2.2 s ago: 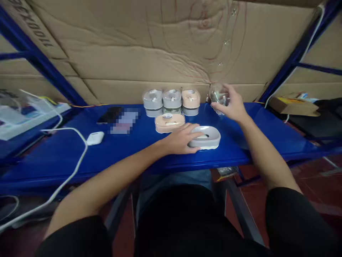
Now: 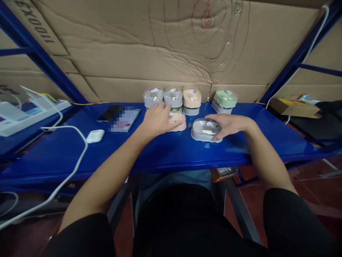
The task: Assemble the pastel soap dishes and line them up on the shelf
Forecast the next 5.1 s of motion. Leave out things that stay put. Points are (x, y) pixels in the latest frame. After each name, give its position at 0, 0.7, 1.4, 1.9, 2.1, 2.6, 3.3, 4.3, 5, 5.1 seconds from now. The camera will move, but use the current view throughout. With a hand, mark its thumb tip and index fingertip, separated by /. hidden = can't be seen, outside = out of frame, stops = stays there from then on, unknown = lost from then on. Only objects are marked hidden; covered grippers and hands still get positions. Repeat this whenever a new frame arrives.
gray soap dish: (206, 132) (201, 119) (206, 122) (216, 115) (213, 109) (208, 101) (208, 100) hidden (209, 100) (209, 100)
clear soap dish lid: (206, 127) (201, 113) (206, 116) (217, 110) (214, 104) (208, 96) (208, 95) hidden (209, 95) (209, 95)
peach soap dish with lid: (174, 121) (204, 131) (203, 132) (212, 124) (210, 120) (207, 113) (206, 111) hidden (209, 110) (209, 110)
peach soap dish: (192, 99) (192, 99) (192, 99) (192, 99) (192, 99) (192, 99) (192, 99) (194, 94) (191, 125) (191, 125)
clear soap dish lid: (192, 94) (192, 94) (192, 94) (192, 94) (192, 94) (192, 94) (192, 94) (195, 91) (191, 119) (191, 120)
left hand: (182, 121)/(172, 110) (191, 132)/(189, 111) (193, 130)/(192, 121) (193, 133)/(193, 120) (193, 133)/(193, 121) (193, 134)/(193, 124) (193, 134)/(192, 125) (191, 128)/(191, 120) (190, 128)/(185, 114) (191, 129)/(185, 114)
right hand: (214, 142)/(201, 121) (202, 125)/(199, 106) (211, 138)/(207, 106) (213, 126)/(224, 105) (210, 119)/(221, 100) (201, 110)/(215, 95) (199, 107)/(220, 91) (198, 103)/(200, 83) (197, 134)/(188, 117) (197, 134)/(188, 117)

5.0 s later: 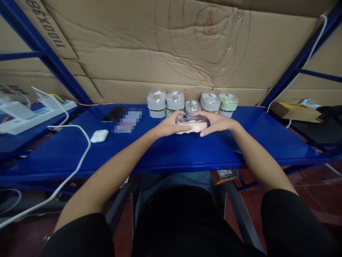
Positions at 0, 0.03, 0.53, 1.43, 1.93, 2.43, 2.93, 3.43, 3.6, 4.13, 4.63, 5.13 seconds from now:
peach soap dish: (192, 127) (192, 127) (194, 132) (194, 131) (185, 117) (185, 120) (194, 131) (195, 133) (196, 132) (194, 130) (192, 130) (190, 130)
clear soap dish lid: (192, 121) (192, 122) (200, 116) (210, 117) (210, 117) (210, 118) (210, 117) (210, 117) (211, 115) (194, 124) (192, 125) (190, 125)
cream soap dish base: (191, 132) (191, 133) (196, 142) (194, 138) (194, 138) (194, 138) (194, 138) (197, 142) (197, 140) (196, 138) hidden hidden
left hand: (191, 130)/(187, 116) (192, 131)/(187, 116) (192, 143)/(191, 112) (193, 138)/(194, 135) (185, 122)/(182, 121) (185, 123)/(181, 127) (192, 138)/(188, 134) (190, 143)/(196, 129) (190, 142)/(196, 123) (191, 140)/(189, 114) (193, 138)/(188, 118) (190, 139)/(190, 119)
right hand: (198, 136)/(190, 119) (198, 136)/(189, 119) (201, 121)/(198, 116) (209, 127)/(207, 120) (207, 126)/(205, 119) (207, 126)/(205, 120) (207, 126)/(205, 119) (206, 126)/(205, 118) (206, 124)/(207, 115) (195, 137)/(189, 118) (192, 138)/(187, 121) (189, 139)/(182, 119)

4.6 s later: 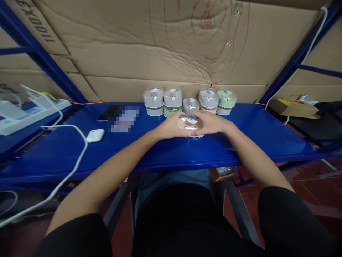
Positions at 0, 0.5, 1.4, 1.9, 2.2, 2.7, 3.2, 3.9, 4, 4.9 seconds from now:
peach soap dish: (190, 128) (188, 128) (172, 127) (161, 126) (155, 126) (153, 129) (151, 126) stops
clear soap dish lid: (190, 123) (188, 123) (172, 122) (163, 121) (158, 121) (154, 121) (151, 121) stops
gray soap dish: (191, 107) (191, 107) (189, 108) (191, 116) (191, 117) (195, 126) (196, 133) (199, 132) (199, 132) (200, 125)
clear soap dish lid: (191, 103) (191, 103) (189, 103) (191, 110) (191, 112) (194, 121) (193, 127) (207, 108) (207, 108) (218, 94)
left hand: (191, 136)/(187, 116) (189, 137)/(188, 117) (175, 140)/(176, 119) unknown
right hand: (191, 136)/(185, 119) (187, 137)/(180, 117) (191, 117)/(189, 104) (185, 116)/(191, 109) (184, 117)/(188, 114) (188, 125)/(186, 118) (195, 139)/(184, 120) (204, 119)/(202, 105) (204, 119)/(202, 105) (208, 100)/(213, 80)

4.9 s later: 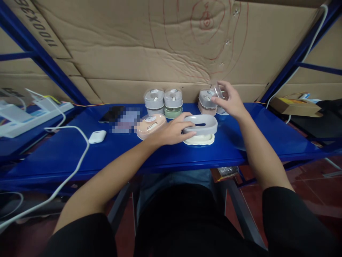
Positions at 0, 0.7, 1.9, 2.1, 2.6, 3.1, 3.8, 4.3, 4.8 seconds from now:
peach soap dish: (151, 127) (151, 127) (151, 127) (151, 127) (153, 131) (168, 128) (194, 132) (195, 128) (195, 125)
clear soap dish lid: (151, 122) (151, 122) (151, 122) (151, 122) (160, 122) (168, 122) (192, 127) (193, 124) (194, 121)
gray soap dish: (200, 125) (200, 132) (197, 132) (197, 132) (198, 129) (201, 118) (194, 117) (194, 114) (195, 111)
clear soap dish lid: (218, 94) (206, 103) (195, 127) (195, 127) (197, 123) (202, 112) (194, 111) (194, 108) (194, 105)
cream soap dish base: (200, 139) (201, 142) (202, 140) (202, 140) (198, 137) (201, 126) hidden hidden hidden
left hand: (194, 133)/(195, 129) (195, 145)/(196, 121) (195, 141)/(193, 117) (195, 141)/(192, 117) (178, 124)/(167, 110) (168, 138)/(172, 118) (190, 133)/(179, 135) (196, 134)/(184, 124) (190, 128)/(185, 124)
right hand: (208, 100)/(213, 80) (201, 116)/(200, 95) (198, 140)/(183, 121) (199, 141)/(183, 122) (204, 139)/(192, 116) (204, 127)/(199, 108) (189, 121)/(203, 106) (190, 119)/(204, 102) (192, 122)/(200, 103)

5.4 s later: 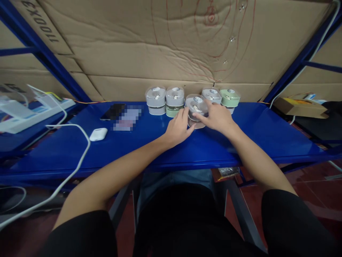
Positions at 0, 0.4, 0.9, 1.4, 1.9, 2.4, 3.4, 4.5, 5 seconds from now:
peach soap dish: (197, 123) (197, 123) (197, 123) (195, 121) (192, 114) (190, 111) hidden (193, 110) (193, 110)
clear soap dish lid: (196, 119) (196, 119) (196, 120) (194, 118) (192, 111) hidden hidden (193, 107) (193, 107)
gray soap dish: (197, 109) (197, 108) (198, 108) (194, 107) (193, 101) (190, 98) (194, 99) stops
clear soap dish lid: (197, 103) (197, 103) (198, 103) (194, 101) (193, 95) (190, 93) (195, 94) stops
gray soap dish: (175, 99) (175, 99) (175, 99) (175, 99) (175, 99) (175, 99) (175, 107) (181, 131) (181, 131)
clear soap dish lid: (175, 93) (175, 93) (175, 93) (175, 93) (175, 93) (175, 93) (176, 101) (181, 126) (182, 126)
left hand: (192, 124)/(189, 108) (192, 124)/(189, 105) (191, 126)/(189, 126) (191, 127)/(190, 123) (190, 127)/(188, 121) (187, 125)/(184, 122) (172, 126)/(167, 116) (180, 143)/(175, 115) (179, 140)/(180, 121)
right hand: (193, 114)/(203, 100) (193, 112)/(202, 99) (195, 118)/(205, 97) (192, 121)/(196, 98) (189, 113)/(198, 93) (183, 109)/(190, 87) (185, 117)/(179, 102) (182, 136)/(178, 115) (186, 141)/(179, 116)

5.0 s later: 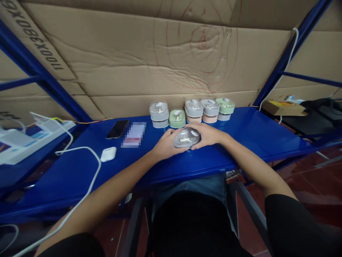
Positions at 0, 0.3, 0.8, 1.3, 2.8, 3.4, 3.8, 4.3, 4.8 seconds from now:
gray soap dish: (187, 141) (186, 138) (188, 137) (176, 127) (189, 138) (189, 139) stops
clear soap dish lid: (187, 136) (211, 126) (212, 129) (212, 129) (213, 129) (213, 129) (213, 129) (210, 123) (189, 135)
left hand: (185, 150)/(183, 131) (186, 147)/(188, 137) (187, 145)/(189, 138) (177, 132)/(172, 131) (186, 148)/(189, 134) (188, 150)/(191, 135) (188, 150)/(190, 134) (190, 152)/(183, 124) (191, 152)/(181, 123)
right hand: (192, 149)/(183, 127) (206, 133)/(204, 124) (207, 138)/(209, 127) (208, 138)/(204, 126) (210, 139)/(205, 126) (209, 138)/(205, 126) (208, 138)/(205, 126) (203, 134)/(199, 120) (189, 149)/(180, 129)

